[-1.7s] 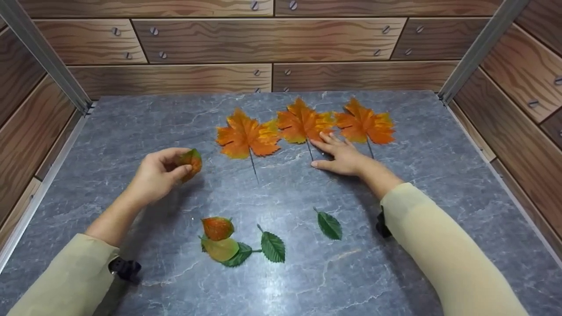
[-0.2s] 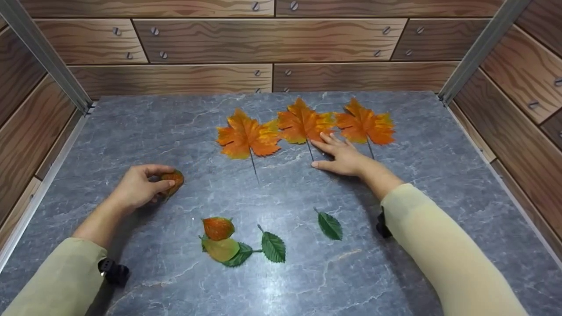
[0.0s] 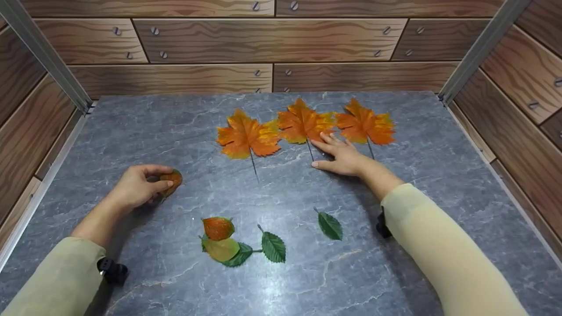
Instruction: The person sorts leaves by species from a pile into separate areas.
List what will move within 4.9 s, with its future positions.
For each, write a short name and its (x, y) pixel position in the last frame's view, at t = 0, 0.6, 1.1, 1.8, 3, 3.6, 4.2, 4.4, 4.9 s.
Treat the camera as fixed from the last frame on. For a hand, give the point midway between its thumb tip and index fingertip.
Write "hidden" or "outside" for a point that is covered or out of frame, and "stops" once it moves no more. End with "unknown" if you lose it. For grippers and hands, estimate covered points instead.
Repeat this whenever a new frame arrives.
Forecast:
left hand: (186, 181) (186, 183) (189, 184) (191, 192) (193, 204) unknown

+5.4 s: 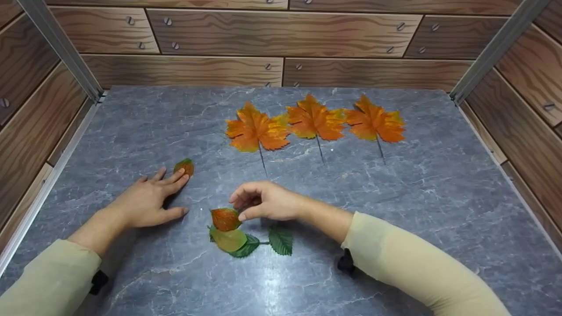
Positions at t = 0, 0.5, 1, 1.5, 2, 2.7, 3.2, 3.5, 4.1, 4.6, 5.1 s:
small red-orange leaf: (226, 219) (225, 219) (225, 220) (230, 215) (234, 199) (226, 188) (216, 174) (209, 169) (205, 171) stops
right hand: (245, 213) (244, 218) (247, 222) (247, 215) (247, 197) (239, 183) (228, 168) (223, 166) (217, 168) stops

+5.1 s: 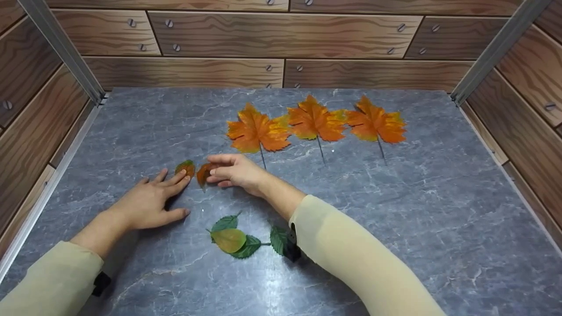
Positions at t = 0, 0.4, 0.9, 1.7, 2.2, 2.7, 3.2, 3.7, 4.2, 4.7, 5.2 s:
small orange leaf with yellow-green underside: (229, 241) (229, 241) (229, 241) (229, 241) (229, 241) (229, 241) (229, 241) (227, 240) (224, 239) (233, 203) (237, 191)
right hand: (220, 170) (221, 169) (229, 172) (243, 209) (250, 229) (249, 239) (250, 242) (250, 242) (246, 235) (246, 201) (250, 187)

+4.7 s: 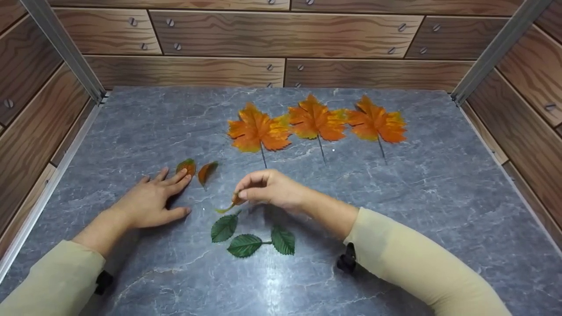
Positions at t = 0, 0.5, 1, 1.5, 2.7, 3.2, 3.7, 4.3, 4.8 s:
small orange leaf with yellow-green underside: (234, 202) (238, 190) (237, 185) (234, 180) (226, 175) stops
right hand: (247, 200) (251, 186) (250, 179) (251, 177) (241, 168) (239, 168) (240, 167) (270, 160) (322, 175)

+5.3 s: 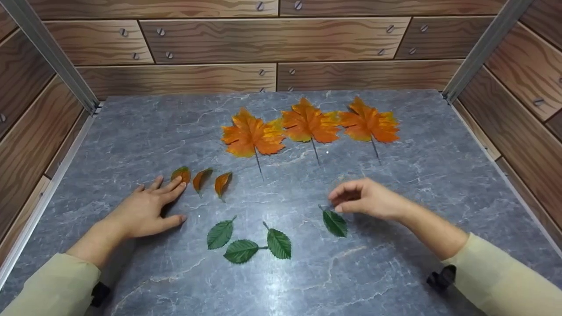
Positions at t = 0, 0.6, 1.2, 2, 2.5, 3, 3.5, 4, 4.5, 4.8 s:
dark green leaf: (335, 223) (333, 222) (332, 218) (359, 181) (363, 178) stops
right hand: (338, 207) (335, 219) (339, 221) (366, 186) (370, 181) (371, 178) (378, 176) (371, 195) (370, 203) (370, 203)

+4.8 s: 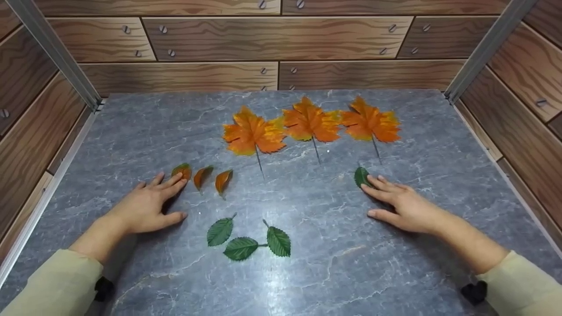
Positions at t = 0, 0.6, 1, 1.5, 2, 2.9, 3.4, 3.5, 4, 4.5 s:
dark green leaf: (220, 231) (220, 231) (220, 231) (220, 231) (220, 231) (222, 230) (223, 228) (222, 227) (227, 222) (256, 198)
left hand: (199, 199) (197, 191) (220, 202) (235, 221) (239, 229) (239, 228) (240, 229) (240, 230) (243, 223) (271, 202)

